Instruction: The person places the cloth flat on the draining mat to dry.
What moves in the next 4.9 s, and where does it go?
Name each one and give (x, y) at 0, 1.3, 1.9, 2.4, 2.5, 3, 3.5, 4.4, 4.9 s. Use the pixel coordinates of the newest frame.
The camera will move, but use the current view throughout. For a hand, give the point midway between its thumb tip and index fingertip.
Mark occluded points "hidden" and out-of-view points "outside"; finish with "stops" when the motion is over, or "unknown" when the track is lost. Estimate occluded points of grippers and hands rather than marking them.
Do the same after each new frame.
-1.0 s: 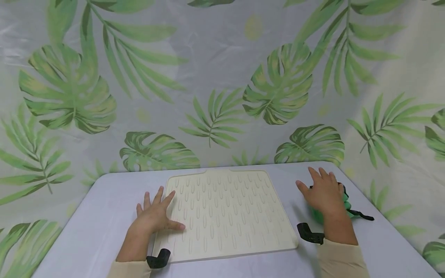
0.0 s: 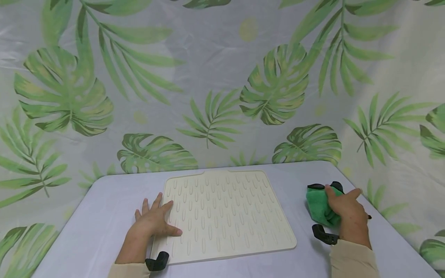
green and black cloth: hidden (307, 195) (307, 193) (309, 184) (309, 182) (309, 177) (307, 173) (297, 171) (293, 170)

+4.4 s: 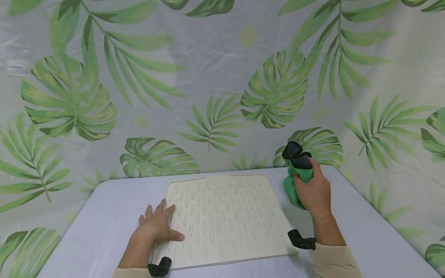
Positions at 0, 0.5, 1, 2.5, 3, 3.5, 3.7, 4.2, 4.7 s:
green and black cloth: (298, 174) (293, 173) (288, 174) (273, 178) (270, 178) (267, 180) (266, 180) stops
right hand: (304, 165) (299, 164) (292, 165) (276, 169) (274, 170) (271, 172) (270, 172) stops

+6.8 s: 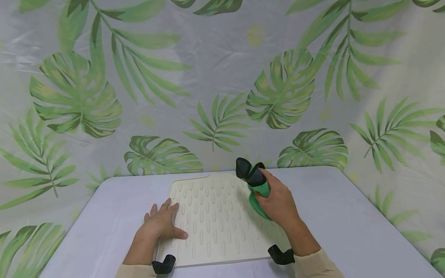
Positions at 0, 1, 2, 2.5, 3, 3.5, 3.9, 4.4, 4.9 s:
green and black cloth: (258, 188) (253, 192) (250, 193) (250, 194) (247, 196) (245, 197) (243, 199) (237, 208) (235, 213)
right hand: (260, 180) (254, 184) (252, 185) (251, 186) (248, 188) (246, 190) (244, 192) (238, 199) (235, 209)

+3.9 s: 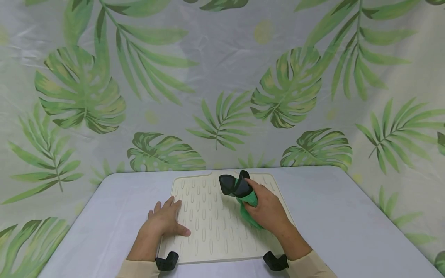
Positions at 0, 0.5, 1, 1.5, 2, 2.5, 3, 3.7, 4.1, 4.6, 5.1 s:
green and black cloth: (246, 198) (240, 207) (238, 211) (238, 212) (243, 212) (241, 212) (224, 208) (218, 208) (215, 208) (217, 207) (219, 215)
right hand: (247, 191) (240, 198) (238, 208) (238, 210) (250, 204) (254, 206) (238, 207) (227, 216) (222, 219) (220, 217) (231, 196)

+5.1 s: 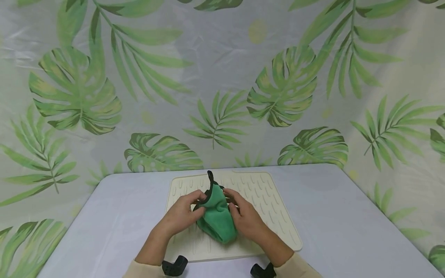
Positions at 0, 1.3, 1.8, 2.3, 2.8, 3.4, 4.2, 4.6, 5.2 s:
green and black cloth: (216, 214) (214, 214) (209, 212) (213, 210) (213, 216) (212, 203) (217, 203) (219, 213) (217, 204)
left hand: (210, 205) (206, 196) (197, 193) (192, 197) (194, 218) (200, 194) (193, 195) (191, 219) (191, 202)
right hand: (228, 195) (227, 197) (230, 218) (238, 205) (244, 221) (240, 200) (252, 192) (257, 201) (251, 198)

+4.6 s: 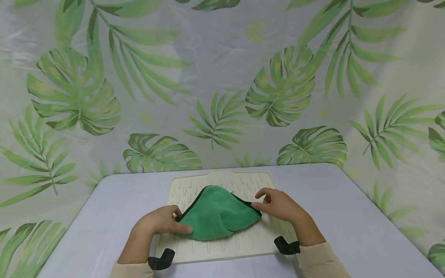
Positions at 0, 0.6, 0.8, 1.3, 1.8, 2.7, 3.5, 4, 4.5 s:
green and black cloth: (218, 213) (216, 204) (216, 202) (221, 199) (227, 207) (231, 207) (225, 216) (223, 221) (228, 217)
left hand: (190, 219) (190, 202) (186, 202) (181, 196) (190, 222) (205, 199) (187, 195) (184, 229) (187, 203)
right hand: (256, 201) (250, 197) (253, 194) (267, 188) (265, 195) (257, 204) (259, 210) (261, 212) (261, 197)

